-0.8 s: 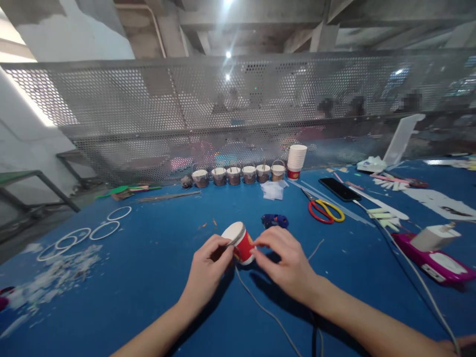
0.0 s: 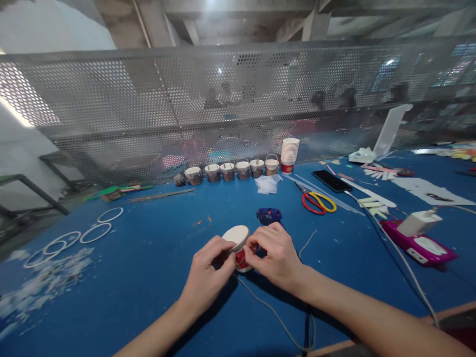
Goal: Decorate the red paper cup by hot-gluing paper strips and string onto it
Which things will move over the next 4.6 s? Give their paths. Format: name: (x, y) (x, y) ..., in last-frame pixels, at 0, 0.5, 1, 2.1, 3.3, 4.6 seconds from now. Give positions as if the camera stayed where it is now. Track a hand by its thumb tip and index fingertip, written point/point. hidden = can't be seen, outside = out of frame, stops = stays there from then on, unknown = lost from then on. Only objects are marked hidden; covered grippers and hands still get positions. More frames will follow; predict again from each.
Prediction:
red paper cup: (239, 248) (238, 251) (236, 240) (239, 254) (224, 231) (227, 236)
blue hot glue gun: (271, 218) (271, 218) (271, 218) (271, 218) (271, 218) (261, 249)
gray string: (278, 317) (278, 318) (279, 318) (288, 328) (277, 309) (272, 304)
left hand: (235, 253)/(240, 257) (231, 247)/(235, 254) (236, 248)/(241, 255) (229, 248)/(234, 250) (219, 234)/(216, 239) (224, 241)/(225, 248)
right hand: (249, 242)/(252, 255) (252, 234)/(254, 243) (244, 246)/(248, 254) (252, 237)/(253, 245) (273, 219)/(279, 208) (251, 254)/(264, 264)

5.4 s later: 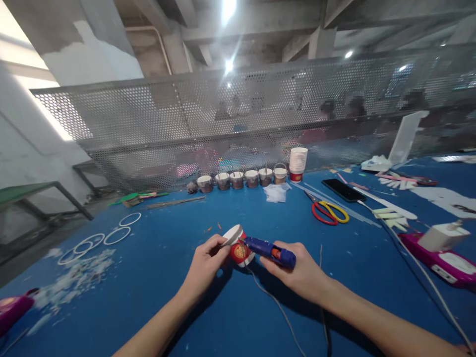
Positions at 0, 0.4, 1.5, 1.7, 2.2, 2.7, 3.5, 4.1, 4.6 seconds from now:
red paper cup: (239, 247) (239, 248) (238, 250) (237, 246) (237, 244) (241, 250) (241, 259) (241, 261) (241, 256)
blue hot glue gun: (272, 253) (273, 250) (276, 241) (284, 225) (284, 233) stops
gray string: (283, 310) (282, 309) (280, 308) (282, 311) (284, 315) (290, 330) (289, 323) stops
left hand: (232, 247)/(230, 258) (231, 248)/(229, 260) (224, 250)/(223, 256) (223, 247)/(222, 254) (230, 246)/(230, 254) (236, 252)/(239, 257) (231, 253)/(239, 260) (232, 251)/(242, 253) (236, 254)/(240, 257)
right hand: (262, 260)/(277, 272) (263, 256)/(274, 268) (265, 250)/(280, 263) (272, 229)/(281, 246) (290, 213)/(290, 210) (244, 255)/(251, 260) (253, 243)/(255, 250) (254, 259)/(243, 242) (251, 258)/(252, 257)

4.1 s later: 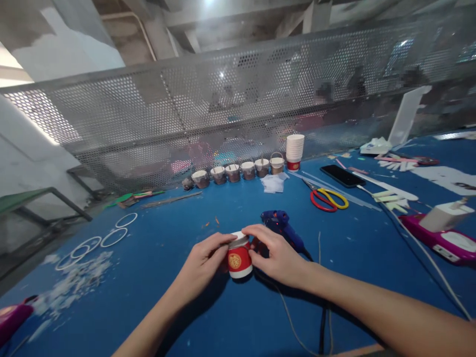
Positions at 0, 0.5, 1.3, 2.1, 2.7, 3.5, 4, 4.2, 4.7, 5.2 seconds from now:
red paper cup: (239, 256) (238, 251) (243, 256) (242, 250) (228, 230) (230, 234) (231, 235) (233, 235) stops
blue hot glue gun: (281, 226) (281, 226) (281, 226) (281, 226) (281, 226) (260, 248) (259, 247) (257, 253) (262, 244) (261, 249)
gray string: (288, 316) (290, 314) (293, 325) (294, 326) (282, 312) stops
left hand: (229, 247)/(239, 248) (233, 249)/(238, 252) (238, 255)/(239, 261) (234, 254)/(240, 252) (220, 236)/(218, 232) (228, 237)/(224, 237) (229, 239)/(227, 239) (230, 239)/(227, 240) (226, 240)/(224, 240) (224, 241)/(223, 242)
right hand: (252, 253)/(239, 236) (248, 252)/(249, 251) (253, 246)/(254, 252) (253, 247)/(244, 250) (272, 212)/(280, 211) (250, 256)/(264, 262) (249, 255)/(262, 263) (248, 258)/(261, 265) (250, 252)/(265, 262) (251, 253)/(264, 263)

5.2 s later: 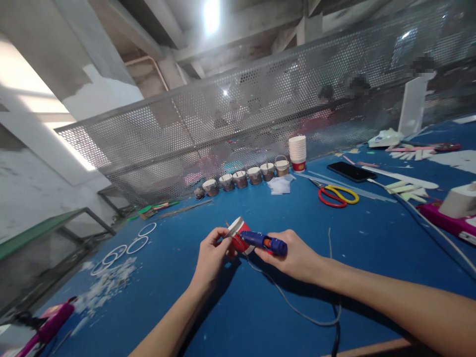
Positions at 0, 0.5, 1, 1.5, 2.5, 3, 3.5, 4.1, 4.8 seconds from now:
red paper cup: (241, 236) (241, 236) (241, 236) (240, 237) (238, 231) (250, 243) (251, 246) stops
blue hot glue gun: (266, 243) (269, 234) (270, 234) (270, 230) (285, 220) stops
left hand: (233, 239)/(232, 240) (231, 239)/(230, 240) (229, 243)/(232, 242) (227, 243)/(229, 242) (230, 236)/(230, 236) (246, 245)/(246, 253) (247, 249)/(249, 256) (245, 246)/(248, 247) (251, 248)/(254, 251)
right hand: (257, 248)/(271, 257) (258, 243)/(269, 254) (259, 241)/(270, 252) (259, 240)/(273, 252) (274, 204)/(276, 199) (252, 242)/(258, 247) (259, 238)/(262, 248) (257, 231)/(263, 238) (258, 237)/(261, 245)

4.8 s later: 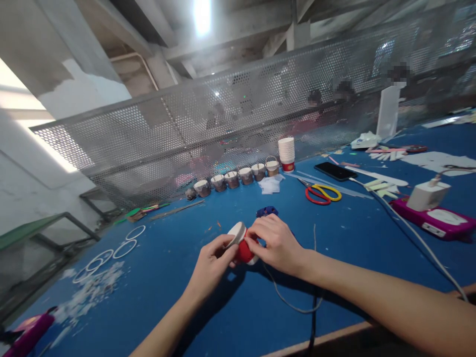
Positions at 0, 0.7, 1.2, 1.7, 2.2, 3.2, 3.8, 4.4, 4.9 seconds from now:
red paper cup: (242, 244) (242, 252) (238, 240) (235, 233) (230, 229) (228, 231) (228, 233) stops
blue hot glue gun: (271, 215) (271, 215) (271, 215) (271, 215) (269, 220) (245, 245) (247, 244) (247, 244) (250, 240)
gray string: (282, 297) (283, 298) (282, 299) (285, 285) (280, 278) (279, 284) (282, 287) stops
left hand: (241, 246)/(244, 249) (235, 249)/(241, 256) (239, 249)/(243, 246) (228, 236)/(227, 236) (223, 234)/(222, 233) (226, 238)/(225, 236) (224, 241)/(223, 239) (221, 243)/(225, 237) (218, 244)/(223, 239)
right hand: (248, 235)/(251, 243) (248, 238)/(243, 236) (245, 242)/(243, 245) (263, 205)/(263, 199) (268, 227)/(268, 226) (247, 248)/(257, 254) (248, 248)/(259, 255) stops

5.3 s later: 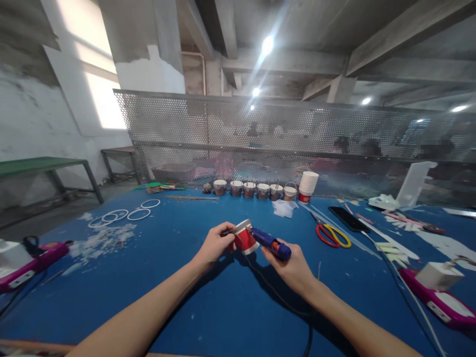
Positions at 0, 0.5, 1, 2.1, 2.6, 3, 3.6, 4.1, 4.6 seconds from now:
red paper cup: (245, 237) (245, 237) (245, 238) (243, 234) (251, 244) (254, 251) (254, 253) (254, 253) (253, 248)
blue hot glue gun: (272, 244) (268, 247) (270, 245) hidden (279, 233) stops
left hand: (235, 239)/(240, 237) (236, 240)/(241, 236) (233, 239)/(238, 236) (235, 234)/(237, 232) (245, 243)/(246, 245) (250, 249)/(251, 254) (251, 250)/(252, 254) (250, 244)/(251, 251) (252, 244)/(254, 248)

